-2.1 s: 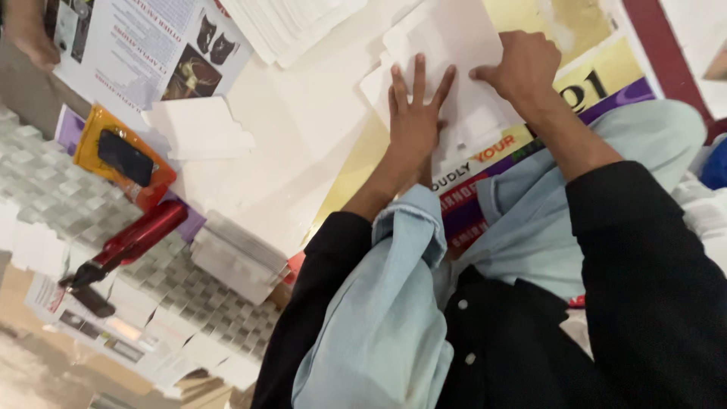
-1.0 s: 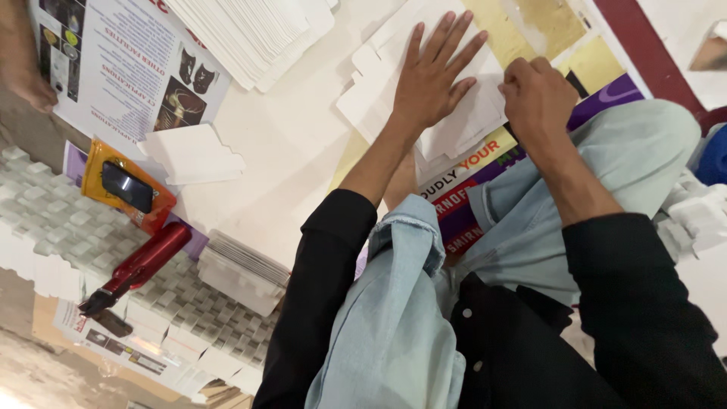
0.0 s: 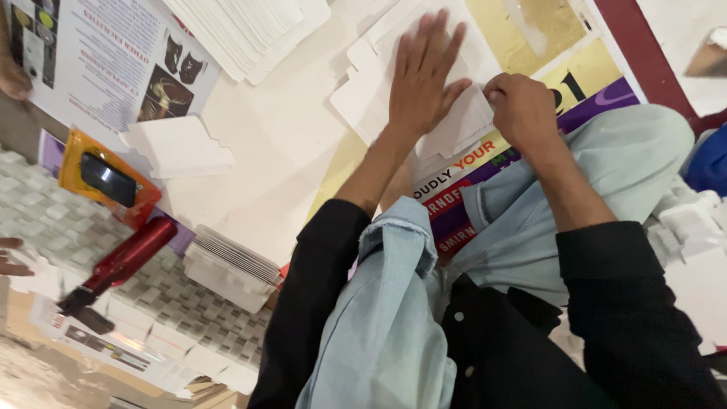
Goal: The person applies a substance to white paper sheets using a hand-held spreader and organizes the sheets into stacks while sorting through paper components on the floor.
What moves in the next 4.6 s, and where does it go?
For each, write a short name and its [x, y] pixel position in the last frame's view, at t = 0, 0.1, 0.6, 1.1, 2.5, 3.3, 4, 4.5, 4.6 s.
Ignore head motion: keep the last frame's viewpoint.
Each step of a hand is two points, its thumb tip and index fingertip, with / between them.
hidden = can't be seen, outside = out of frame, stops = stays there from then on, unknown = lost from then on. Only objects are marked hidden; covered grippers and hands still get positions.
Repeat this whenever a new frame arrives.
stack of white die-cut paper sheets: [423, 75] [427, 75] [427, 80] [434, 79] [448, 78] [447, 87] [441, 84] stops
left hand: [467, 84]/[462, 31] [457, 98]/[435, 48] [446, 113]/[415, 67] [385, 92]/[353, 74] [378, 94]/[365, 78] [449, 80]/[443, 41] [430, 79]/[414, 43] stops
right hand: [492, 92]/[491, 92] [485, 87]/[487, 85] [449, 89]/[478, 79] [457, 88]/[470, 78] [433, 116]/[452, 115] [461, 117]/[480, 126] [469, 109]/[479, 104] [448, 126]/[469, 136] [447, 126]/[466, 137]

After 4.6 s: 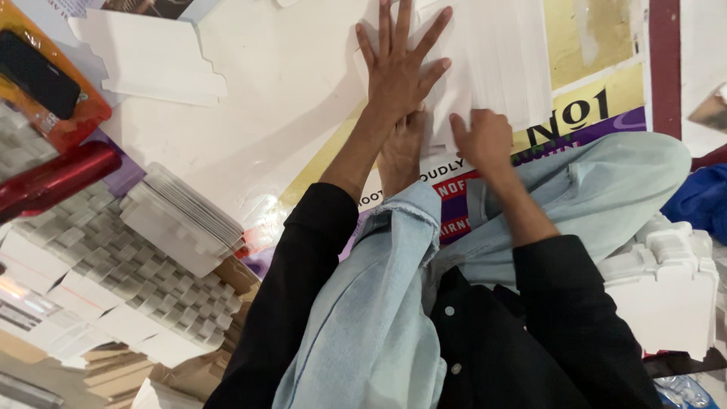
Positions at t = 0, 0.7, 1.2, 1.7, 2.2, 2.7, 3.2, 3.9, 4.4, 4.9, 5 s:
stack of white die-cut paper sheets: [463, 68] [457, 72] [459, 68] [463, 61] [457, 59] [454, 62] [450, 61] [445, 59] [449, 65] [446, 61] [435, 59]
left hand: [449, 63]/[446, 18] [464, 65]/[471, 22] [462, 63]/[469, 18] [389, 66]/[372, 26] [366, 58]/[365, 41] [361, 60]/[364, 42] [361, 64]/[364, 43] [370, 84]/[359, 90] [429, 77]/[431, 23] [460, 70]/[471, 17] [469, 69]/[483, 18]
right hand: [451, 117]/[466, 134] [481, 108]/[485, 107] [462, 114]/[475, 125] [443, 115]/[460, 121] [452, 102]/[457, 108] [442, 107]/[456, 117] [444, 112]/[458, 91] [436, 114]/[416, 54] [474, 107]/[468, 107] [507, 96]/[513, 94] [514, 90]/[517, 90]

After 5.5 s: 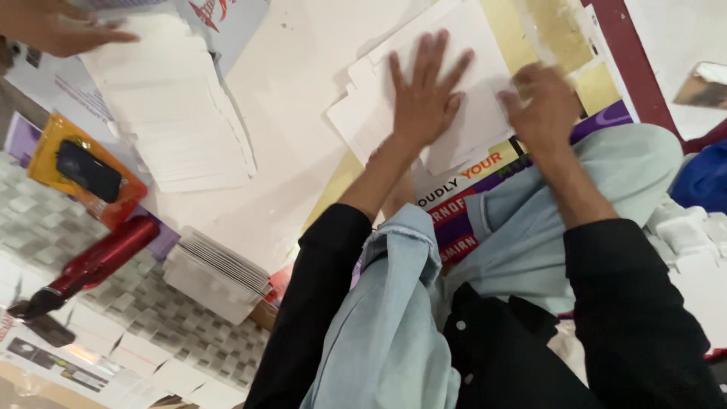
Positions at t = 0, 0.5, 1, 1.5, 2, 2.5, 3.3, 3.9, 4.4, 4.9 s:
stack of white die-cut paper sheets: [426, 89] [430, 92] [437, 77] [436, 83] [438, 85] [437, 65] stops
orange hand-held glue spreader: [702, 87] [702, 87] [702, 87] [702, 87] [702, 87] [702, 87] [687, 92] outside outside outside
left hand: [468, 94]/[475, 50] [442, 132]/[470, 73] [410, 96]/[475, 65] [411, 110]/[476, 65] [410, 113]/[474, 67] [413, 118]/[477, 67] [422, 127]/[470, 66] [433, 125]/[473, 61] [438, 123]/[466, 61] [453, 119]/[463, 67]
right hand: [498, 98]/[521, 89] [494, 109]/[503, 102] [517, 97]/[513, 114] [518, 96]/[517, 115] [519, 96]/[517, 116] [681, 115]/[693, 108] [664, 111]/[707, 108] outside outside outside

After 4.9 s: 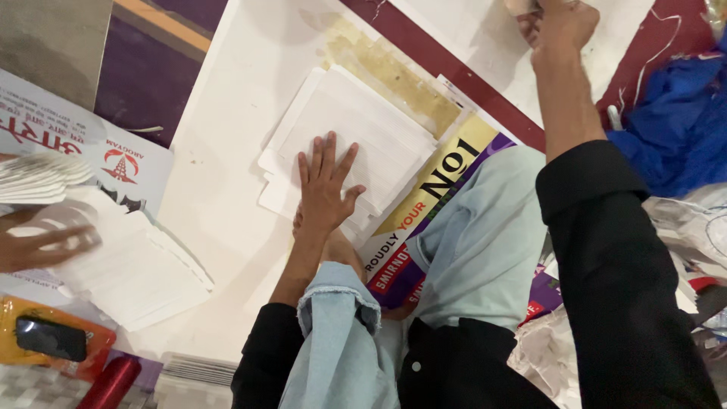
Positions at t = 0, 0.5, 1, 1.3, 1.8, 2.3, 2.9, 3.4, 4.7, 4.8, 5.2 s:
orange hand-held glue spreader: [523, 7] [521, 10] [520, 15] [403, 102] [339, 115] [302, 164] [322, 133] [359, 66] [340, 99] [355, 74] [362, 150]
left hand: [365, 187]/[354, 146] [367, 185]/[357, 145] [401, 199]/[394, 155] [420, 202]/[411, 154] [424, 197]/[419, 144] [438, 195]/[431, 145] [439, 198]/[439, 149] [438, 207]/[434, 149] [438, 209]/[435, 149] [438, 210]/[435, 150] [432, 194]/[425, 150]
right hand: outside outside [517, 23]/[538, 33] [401, 111]/[410, 107] [327, 108]/[339, 109] [298, 164]/[303, 156] [316, 130]/[321, 125] [349, 64]/[359, 51] [336, 102]/[339, 94] [347, 71]/[350, 63] [359, 145]/[363, 139]

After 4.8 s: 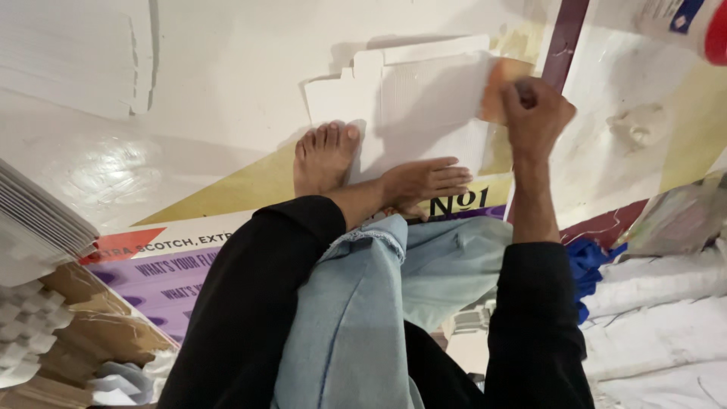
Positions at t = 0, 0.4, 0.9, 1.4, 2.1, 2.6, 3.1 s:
orange hand-held glue spreader: [501, 90] [439, 141] [413, 145] [425, 138] [477, 153] [442, 138] [504, 128]
left hand: [424, 227]/[467, 187] [433, 213]/[462, 180] [348, 151]/[350, 134] [422, 228]/[457, 207] [421, 237]/[462, 214] [435, 225]/[465, 216] [418, 238]/[457, 215]
right hand: [508, 84]/[514, 82] [451, 138]/[453, 136] [425, 147]/[430, 145] [427, 138]/[434, 138] [481, 141]/[483, 148] [448, 153]/[449, 146] [498, 130]/[500, 137]

